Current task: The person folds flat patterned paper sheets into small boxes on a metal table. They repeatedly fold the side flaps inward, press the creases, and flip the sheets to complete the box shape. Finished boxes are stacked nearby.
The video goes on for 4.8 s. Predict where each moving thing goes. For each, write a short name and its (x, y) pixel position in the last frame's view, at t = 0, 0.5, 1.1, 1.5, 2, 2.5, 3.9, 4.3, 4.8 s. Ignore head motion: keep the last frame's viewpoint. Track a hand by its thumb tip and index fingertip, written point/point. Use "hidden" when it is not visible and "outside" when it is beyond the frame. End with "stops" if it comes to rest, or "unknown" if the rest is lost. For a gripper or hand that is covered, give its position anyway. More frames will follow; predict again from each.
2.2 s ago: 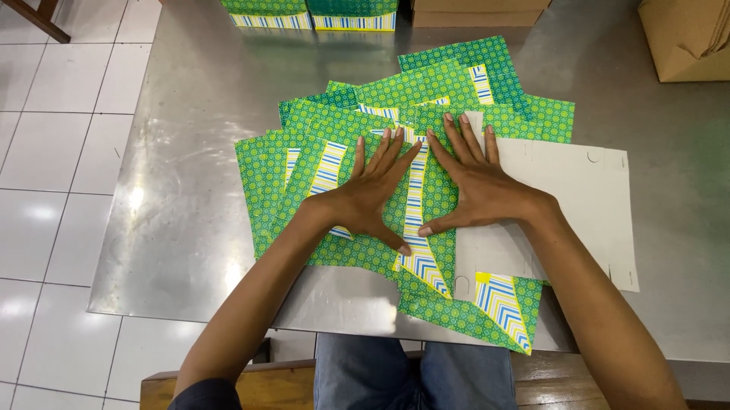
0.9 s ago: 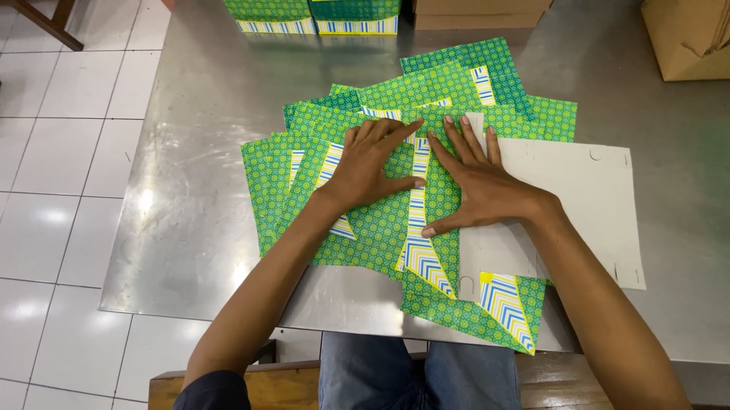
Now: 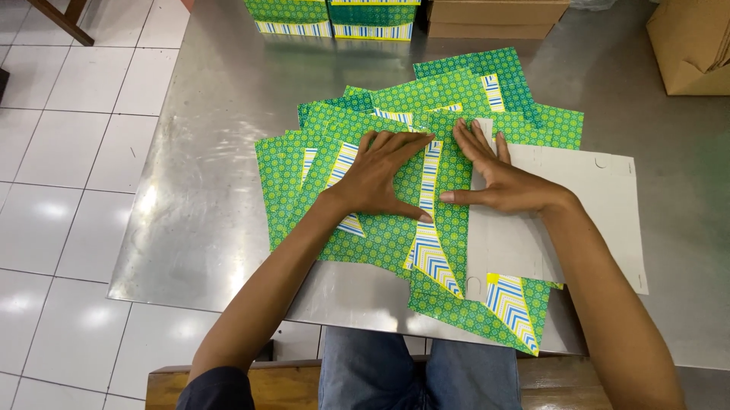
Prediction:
green patterned box sheet with grey back: (516, 214) (520, 213) (503, 207) (501, 188) (525, 178) (500, 172) (514, 181) (514, 186) (518, 188)
left hand: (432, 224)/(432, 141) (470, 204)/(437, 131) (431, 153)/(425, 140) (410, 133)/(441, 100) (389, 186)/(440, 196) (356, 185)/(393, 183) (433, 170)/(441, 143) (433, 178)/(434, 140) (461, 257)/(433, 176)
right hand: (444, 201)/(451, 124) (460, 177)/(462, 110) (504, 120)/(501, 95) (428, 242)/(407, 232) (452, 187)/(431, 160) (487, 216)/(476, 182) (500, 115)/(492, 89) (436, 163)/(439, 124) (444, 157)/(440, 123)

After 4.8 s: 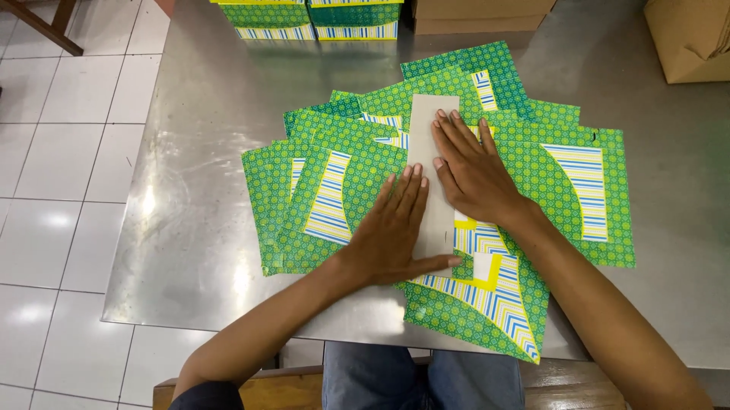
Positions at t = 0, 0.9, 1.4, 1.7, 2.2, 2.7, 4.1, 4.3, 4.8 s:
green patterned box sheet with grey back: (513, 191) (515, 191) (516, 192) (520, 193) (520, 194) (517, 192) (519, 193) (517, 191) (505, 210)
left hand: (456, 266)/(425, 182) (462, 255)/(423, 185) (458, 217)/(421, 152) (466, 280)/(426, 200) (462, 291)/(418, 219) (460, 204)/(423, 148) (454, 191)/(421, 135) (461, 190)/(424, 133) (443, 191)/(421, 149)
right hand: (435, 161)/(431, 125) (432, 165)/(428, 128) (434, 164)/(431, 126) (435, 163)/(430, 127) (436, 165)/(429, 128) (451, 152)/(439, 118) (470, 139)/(462, 108) (464, 149)/(452, 135) (458, 186)/(453, 169)

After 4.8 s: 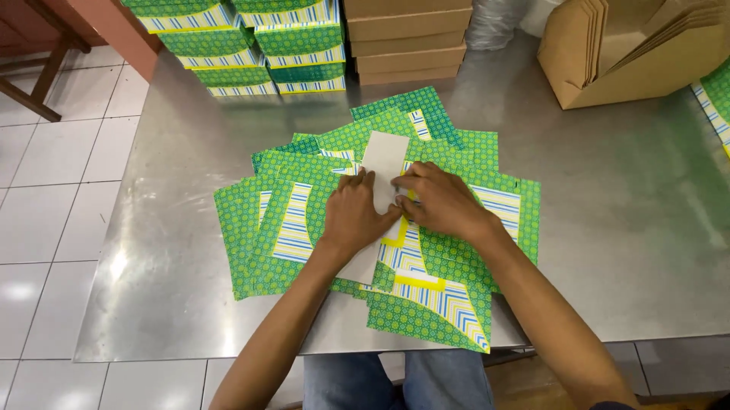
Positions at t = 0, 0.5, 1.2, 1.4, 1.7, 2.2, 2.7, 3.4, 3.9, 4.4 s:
green patterned box sheet with grey back: (445, 219) (439, 219) (478, 190) (473, 178) (463, 153) (469, 195) (449, 193) (461, 192) stops
left hand: (392, 208)/(371, 175) (355, 182)/(362, 160) (372, 195)/(398, 200) (370, 186)/(394, 199) (357, 179)/(382, 193) (365, 196)/(380, 208) (355, 272)/(375, 223) (381, 216)/(379, 184) (376, 204)/(380, 191) (373, 207)/(377, 186)
right hand: (401, 201)/(398, 187) (400, 215)/(398, 215) (426, 191)/(418, 190) (438, 203)/(428, 191) (457, 232)/(446, 204) (452, 282)/(451, 233) (399, 212)/(386, 191) (398, 192)/(389, 169) (398, 191)/(386, 166) (388, 226)/(390, 161)

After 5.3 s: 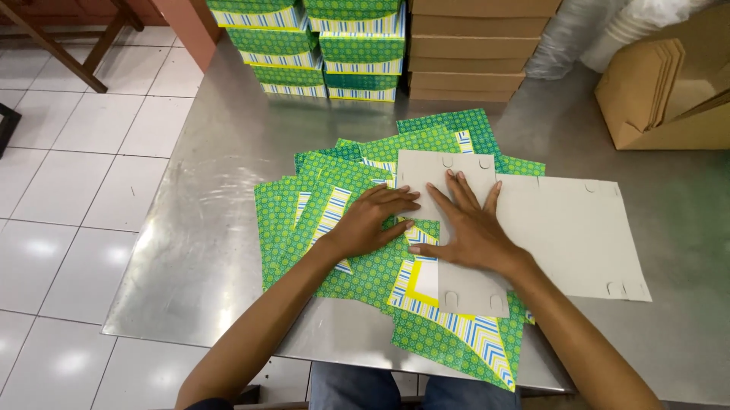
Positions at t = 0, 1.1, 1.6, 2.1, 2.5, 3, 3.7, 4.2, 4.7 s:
green patterned box sheet with grey back: (511, 233) (512, 235) (512, 235) (513, 236) (513, 237) (513, 250) stops
left hand: (411, 223)/(420, 208) (411, 224)/(420, 209) (412, 225)/(420, 210) (412, 224)/(420, 210) (411, 226)/(419, 206) (418, 233)/(406, 175) (408, 226)/(413, 189) (425, 264)/(423, 250) (424, 261)/(420, 250)
right hand: (410, 252)/(428, 187) (394, 252)/(432, 185) (422, 255)/(433, 189) (423, 253)/(438, 188) (405, 257)/(435, 190) (412, 291)/(432, 214) (451, 208)/(445, 204) (429, 216)/(436, 199) (404, 216)/(436, 197)

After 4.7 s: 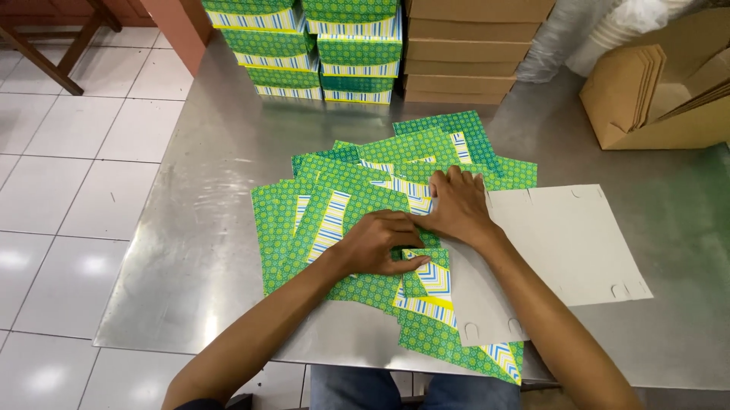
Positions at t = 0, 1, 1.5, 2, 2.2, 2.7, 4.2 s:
green patterned box sheet with grey back: (511, 248) (511, 249) (507, 249) (508, 250) (508, 250) (510, 251) (473, 238)
left hand: (429, 260)/(425, 249) (426, 247)/(421, 246) (430, 246)/(423, 247) (408, 216)/(415, 205) (389, 232)/(415, 208) (398, 223)/(413, 215) (408, 216)/(414, 201)
right hand: (404, 216)/(436, 197) (417, 213)/(436, 185) (409, 225)/(429, 184) (430, 216)/(435, 184) (436, 215)/(438, 186) (433, 272)/(436, 262) (428, 223)/(421, 228)

